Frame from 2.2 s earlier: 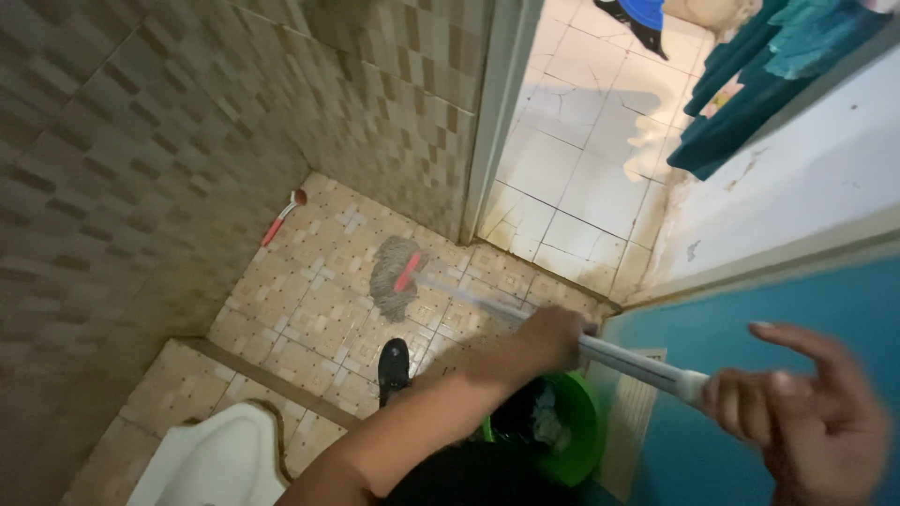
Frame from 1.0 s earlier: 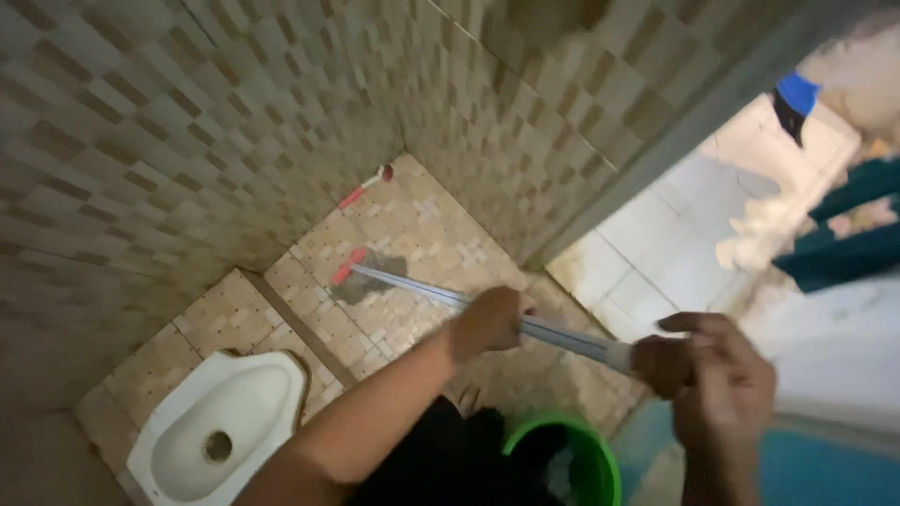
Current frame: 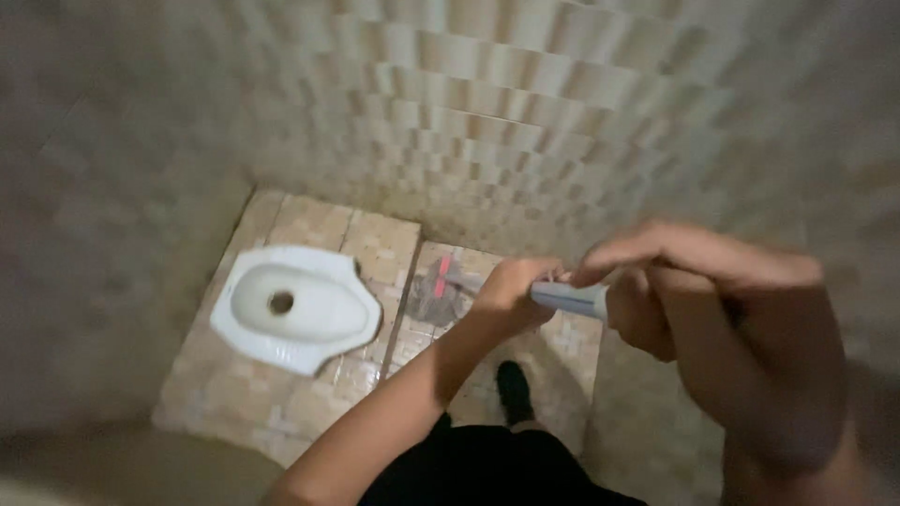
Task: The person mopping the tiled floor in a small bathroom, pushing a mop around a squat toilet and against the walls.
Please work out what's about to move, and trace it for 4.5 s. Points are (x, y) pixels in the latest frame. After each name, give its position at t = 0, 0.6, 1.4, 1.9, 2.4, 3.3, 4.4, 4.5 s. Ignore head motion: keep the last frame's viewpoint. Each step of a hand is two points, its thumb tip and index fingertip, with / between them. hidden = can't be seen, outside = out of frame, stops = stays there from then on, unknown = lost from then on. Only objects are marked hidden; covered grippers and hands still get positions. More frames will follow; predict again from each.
string mop with light blue handle: (475, 291) (499, 356) (454, 464) outside outside outside outside outside
left hand: (564, 287)/(562, 281) (554, 276)/(553, 267) (509, 371)/(504, 370) (454, 418)/(443, 414) (452, 409)/(440, 399) (457, 411)/(443, 394) (488, 420)/(485, 409) (491, 417)/(485, 404)
right hand: (668, 262)/(605, 270) (608, 192)/(598, 219) (581, 212)/(592, 236) (498, 301)/(506, 324) (479, 278)/(482, 299) (504, 318)/(508, 350) (540, 340)/(537, 371) (552, 338)/(548, 368)

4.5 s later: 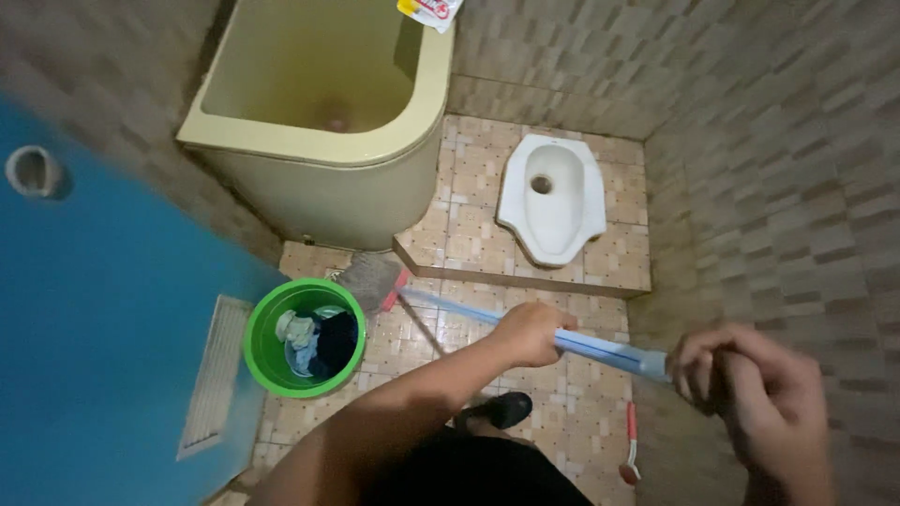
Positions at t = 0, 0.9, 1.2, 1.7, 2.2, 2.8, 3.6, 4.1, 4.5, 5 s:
string mop with light blue handle: (485, 318) (507, 348) (506, 360) (516, 362) (470, 339) (390, 397) outside outside outside outside
left hand: (558, 346)/(567, 338) (587, 381)/(592, 373) (592, 380)/(603, 366) (622, 391)/(623, 364) (549, 387)/(561, 369) (456, 462)/(457, 456) outside outside outside outside
right hand: (727, 353)/(693, 355) (771, 369)/(736, 365) (749, 312)/(715, 314) (679, 297)/(649, 301) (650, 375)/(619, 367) outside outside outside outside outside

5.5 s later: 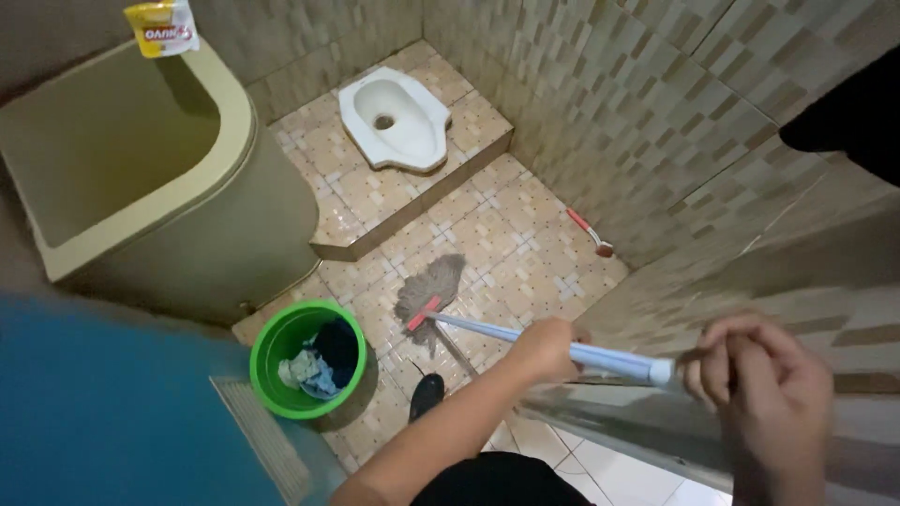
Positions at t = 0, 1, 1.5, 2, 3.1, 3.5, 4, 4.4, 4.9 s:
string mop with light blue handle: (503, 333) (481, 299) (520, 282) (519, 334) (558, 487) (544, 472) outside (535, 490) (540, 486)
left hand: (573, 366)/(582, 352) (541, 339)/(545, 334) (575, 334)/(572, 324) (582, 375)/(580, 362) (612, 482)/(610, 470) (593, 453)/(585, 444) (586, 484)/(578, 479) (594, 470)/(582, 467) (599, 464)/(591, 459)
right hand: (733, 334)/(707, 339) (662, 321)/(639, 325) (658, 349)/(631, 342) (702, 407)/(667, 418) outside outside outside outside outside

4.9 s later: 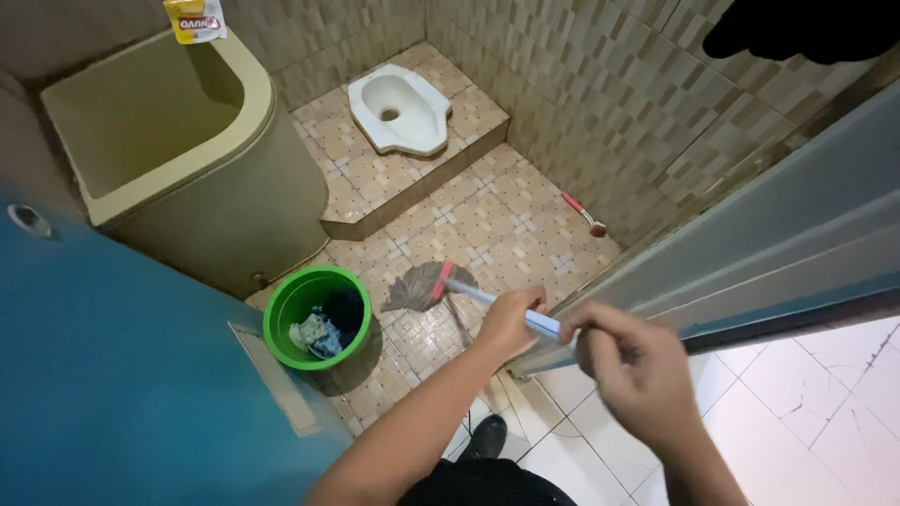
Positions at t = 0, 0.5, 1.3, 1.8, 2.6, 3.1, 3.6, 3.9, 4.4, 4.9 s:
string mop with light blue handle: (482, 297) (460, 322) (455, 358) (466, 396) (487, 450) (540, 470) outside outside outside outside
left hand: (546, 312)/(540, 310) (530, 327)/(521, 328) (524, 380)/(523, 373) (533, 421)/(537, 415) (555, 476)/(562, 467) (600, 469)/(594, 459) (669, 500)/(657, 500) (692, 503)/(684, 499) outside outside
right hand: (593, 335)/(567, 347) (584, 330)/(561, 343) (589, 414)/(554, 425) (605, 464)/(572, 480) outside outside outside outside outside outside

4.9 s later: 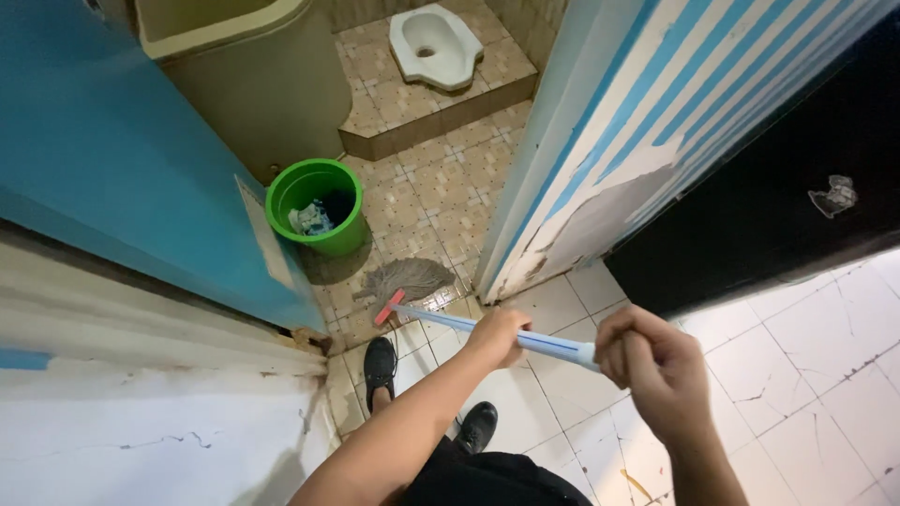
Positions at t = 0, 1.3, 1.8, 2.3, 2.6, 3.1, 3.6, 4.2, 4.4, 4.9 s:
string mop with light blue handle: (461, 323) (470, 336) (506, 319) (498, 321) (500, 327) (506, 291) (451, 323) (457, 323) (469, 300) (460, 358)
left hand: (519, 344)/(527, 339) (537, 350)/(537, 342) (566, 346)/(571, 335) (563, 349)/(564, 338) (555, 356)/(562, 345) (571, 314)/(559, 315) (506, 338)/(511, 329) (523, 345)/(526, 336) (543, 318)/(533, 322) (522, 375)/(528, 366)
right hand: (625, 337)/(603, 350) (632, 337)/(613, 357) (703, 343)/(675, 358) (693, 354)/(669, 374) (681, 359)/(660, 373) (631, 355)/(617, 374) (624, 327)/(607, 345) (633, 336)/(614, 355) (638, 351)/(618, 373) (646, 357)/(622, 375)

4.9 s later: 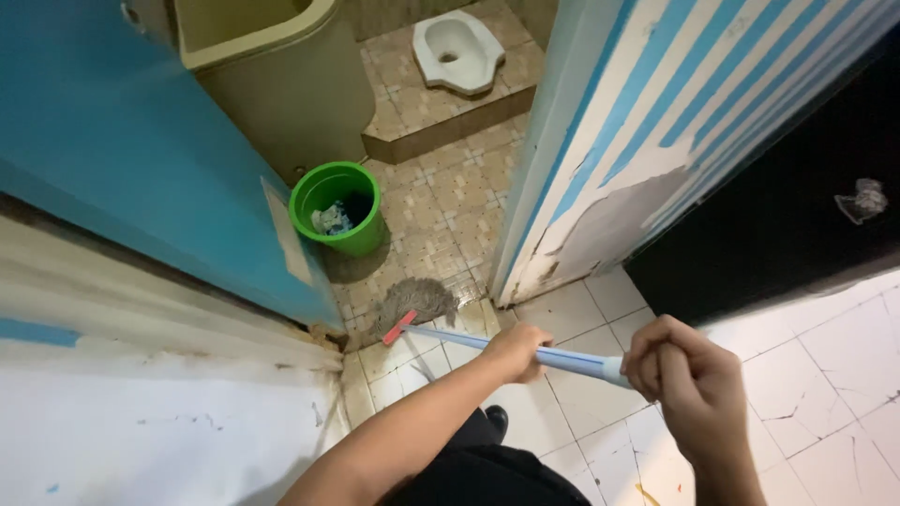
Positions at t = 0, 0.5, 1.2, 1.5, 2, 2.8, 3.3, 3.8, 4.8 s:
string mop with light blue handle: (474, 342) (463, 350) (440, 391) (461, 399) (442, 449) (535, 498) outside outside outside
left hand: (536, 366)/(543, 357) (533, 378)/(542, 369) (514, 415)/(524, 406) (536, 435)/(543, 424) (516, 467)/(523, 457) (589, 477)/(591, 467) (606, 498)/(602, 485) (668, 492)/(663, 489) outside
right hand: (661, 346)/(635, 362) (667, 375)/(636, 385) (620, 441)/(590, 455) outside outside outside outside outside outside

